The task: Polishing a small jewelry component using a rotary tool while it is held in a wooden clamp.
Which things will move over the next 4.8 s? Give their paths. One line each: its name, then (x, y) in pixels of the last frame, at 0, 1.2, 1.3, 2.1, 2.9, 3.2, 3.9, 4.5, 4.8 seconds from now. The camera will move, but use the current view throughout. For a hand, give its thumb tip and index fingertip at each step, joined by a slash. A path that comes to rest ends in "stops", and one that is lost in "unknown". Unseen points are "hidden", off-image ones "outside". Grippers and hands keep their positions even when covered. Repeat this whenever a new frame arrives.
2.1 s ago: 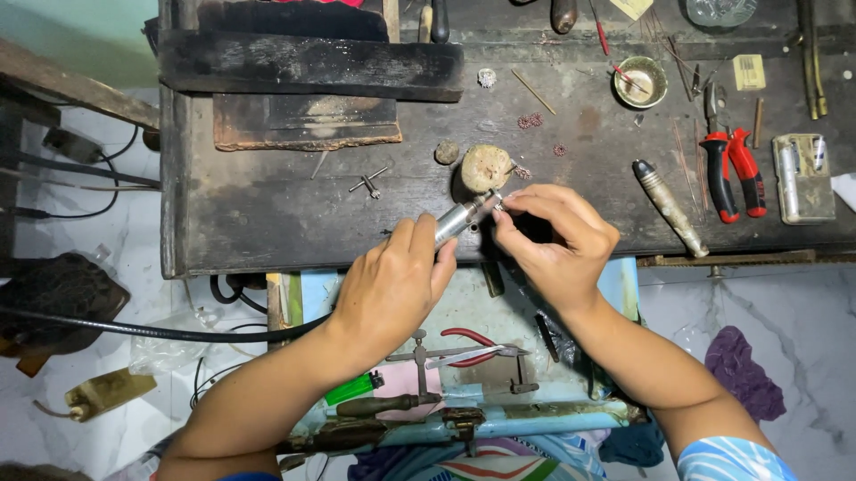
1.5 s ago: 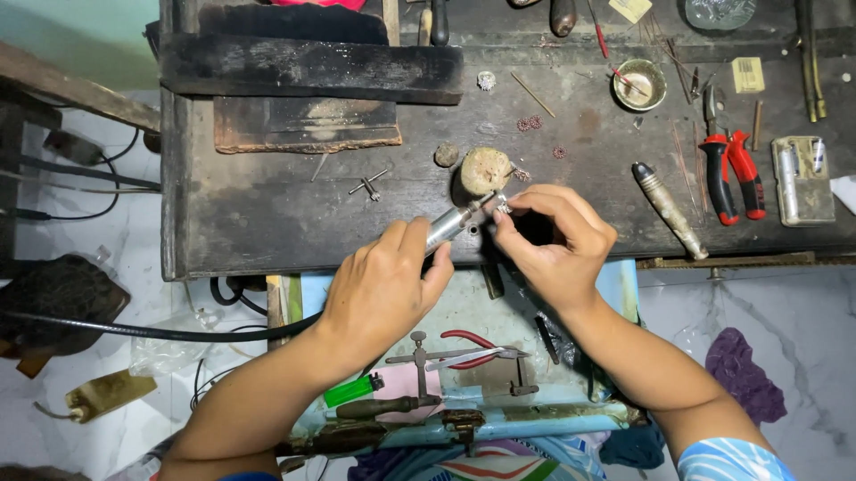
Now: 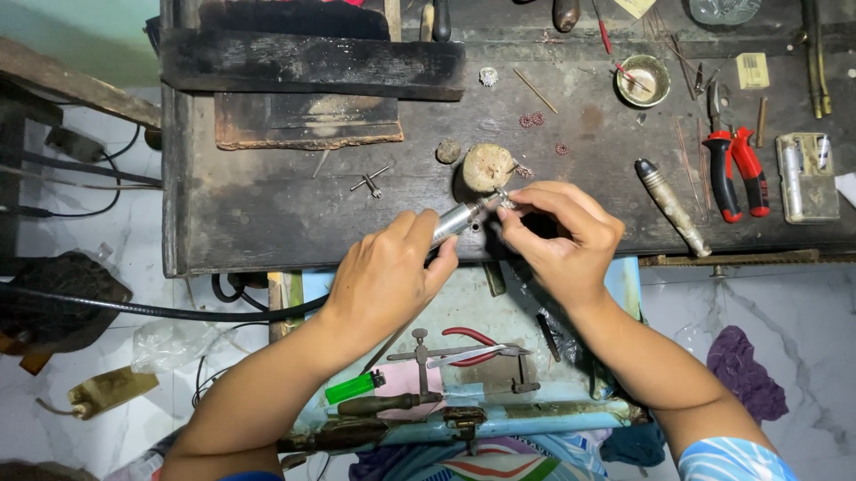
silver rotary tool handpiece with black flexible shaft: (448, 223) (451, 220) (451, 220) (450, 220) (450, 219) (444, 220) (429, 212) (418, 202) (423, 202)
small silver ring: (506, 199) (505, 201) (506, 201) (505, 199) (505, 199) (510, 194) (518, 188) (484, 168) (484, 167)
left hand: (451, 242)/(433, 228) (454, 243)/(434, 227) (454, 243)/(435, 227) (452, 242)/(433, 228) (451, 242)/(434, 228) (447, 243)/(427, 226) (437, 232)/(417, 213) (427, 219)/(407, 203) (433, 218)/(410, 206)
right hand: (501, 201)/(513, 199) (503, 205)/(512, 200) (503, 204)/(512, 199) (503, 203)/(512, 198) (502, 203)/(511, 198) (507, 198)/(514, 190) (521, 197)/(525, 183) (483, 169)/(481, 162) (488, 168)/(485, 158)

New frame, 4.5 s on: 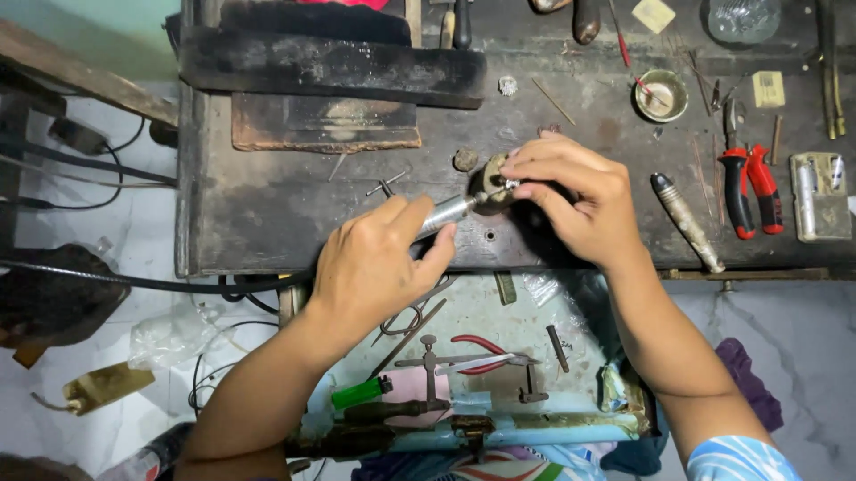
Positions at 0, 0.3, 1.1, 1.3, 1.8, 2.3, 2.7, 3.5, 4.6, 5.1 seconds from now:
silver rotary tool handpiece with black flexible shaft: (441, 214) (447, 213) (447, 208) (450, 207) (436, 200) stops
small silver ring: (510, 182) (509, 180) (499, 179) (497, 177) (495, 162) stops
left hand: (451, 231)/(429, 214) (456, 231)/(433, 217) (452, 225)/(428, 220) (455, 226)/(428, 219) (441, 219)/(415, 206) (454, 215)/(423, 211) (451, 207)/(421, 209) (450, 209)/(422, 211) (449, 218)/(423, 219) (447, 218)/(421, 210)
right hand: (509, 183)/(506, 175) (513, 182)/(509, 171) (504, 174)/(501, 171) (503, 173)/(499, 167) (498, 161)/(493, 150) (487, 152)/(485, 143) (489, 150)/(487, 146) (485, 152)/(483, 149) (493, 165)/(491, 158) (489, 155)/(487, 150)

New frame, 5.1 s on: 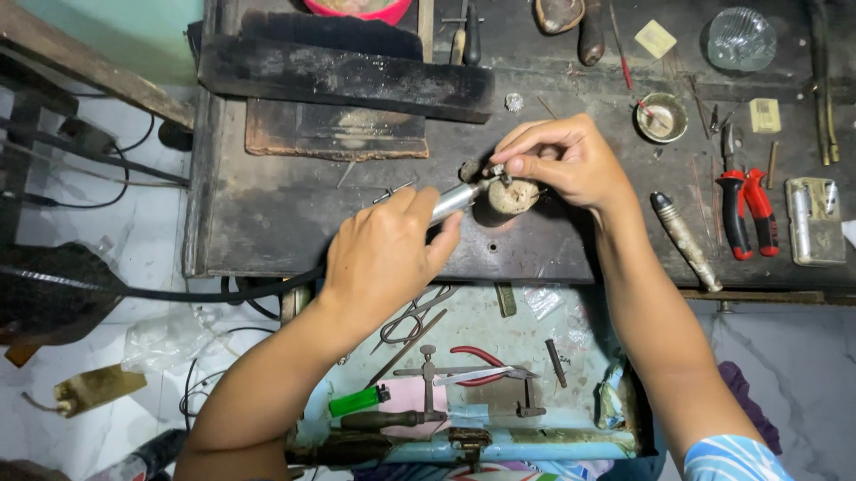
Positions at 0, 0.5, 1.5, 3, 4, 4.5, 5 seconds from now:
silver rotary tool handpiece with black flexible shaft: (448, 203) (444, 199) (448, 202) (447, 202) (451, 184) (456, 183) (461, 181)
small silver ring: (498, 172) (498, 166) (494, 171) (494, 167) (510, 145) (507, 150) (505, 150)
left hand: (454, 225)/(428, 216) (449, 220)/(425, 206) (453, 219)/(427, 219) (450, 224)/(426, 216) (449, 206)/(434, 182) (458, 202)/(442, 178) (461, 203)/(445, 181)
right hand: (496, 166)/(494, 160) (501, 162)/(497, 154) (494, 165)/(490, 161) (501, 163)/(495, 159) (516, 153)/(524, 133) (511, 158)/(522, 143) (510, 158)/(519, 142)

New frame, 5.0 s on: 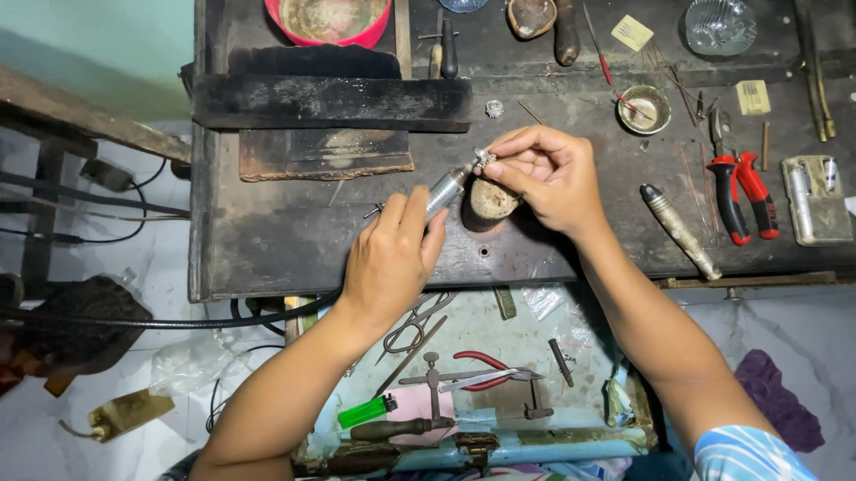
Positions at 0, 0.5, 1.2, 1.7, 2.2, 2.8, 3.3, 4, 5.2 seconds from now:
silver rotary tool handpiece with black flexible shaft: (440, 192) (440, 193) (438, 192) (437, 190) (439, 192) (438, 190) (434, 187) (423, 191) (413, 183)
small silver ring: (483, 159) (484, 158) (484, 158) (483, 152) (484, 151) (483, 152) (484, 152) (486, 146) (531, 116)
left hand: (442, 214)/(425, 194) (442, 213)/(427, 193) (440, 211)/(425, 190) (439, 210)/(421, 186) (441, 211)/(423, 190) (440, 210)/(422, 189) (434, 209)/(417, 190) (426, 211)/(407, 191) (416, 199)/(404, 188)
right hand: (488, 166)/(497, 150) (488, 167)/(497, 151) (487, 167)/(496, 151) (486, 161)/(495, 142) (489, 162)/(497, 144) (490, 162)/(498, 145) (489, 162)/(497, 147) (491, 156)/(500, 141) (535, 125)/(541, 109)

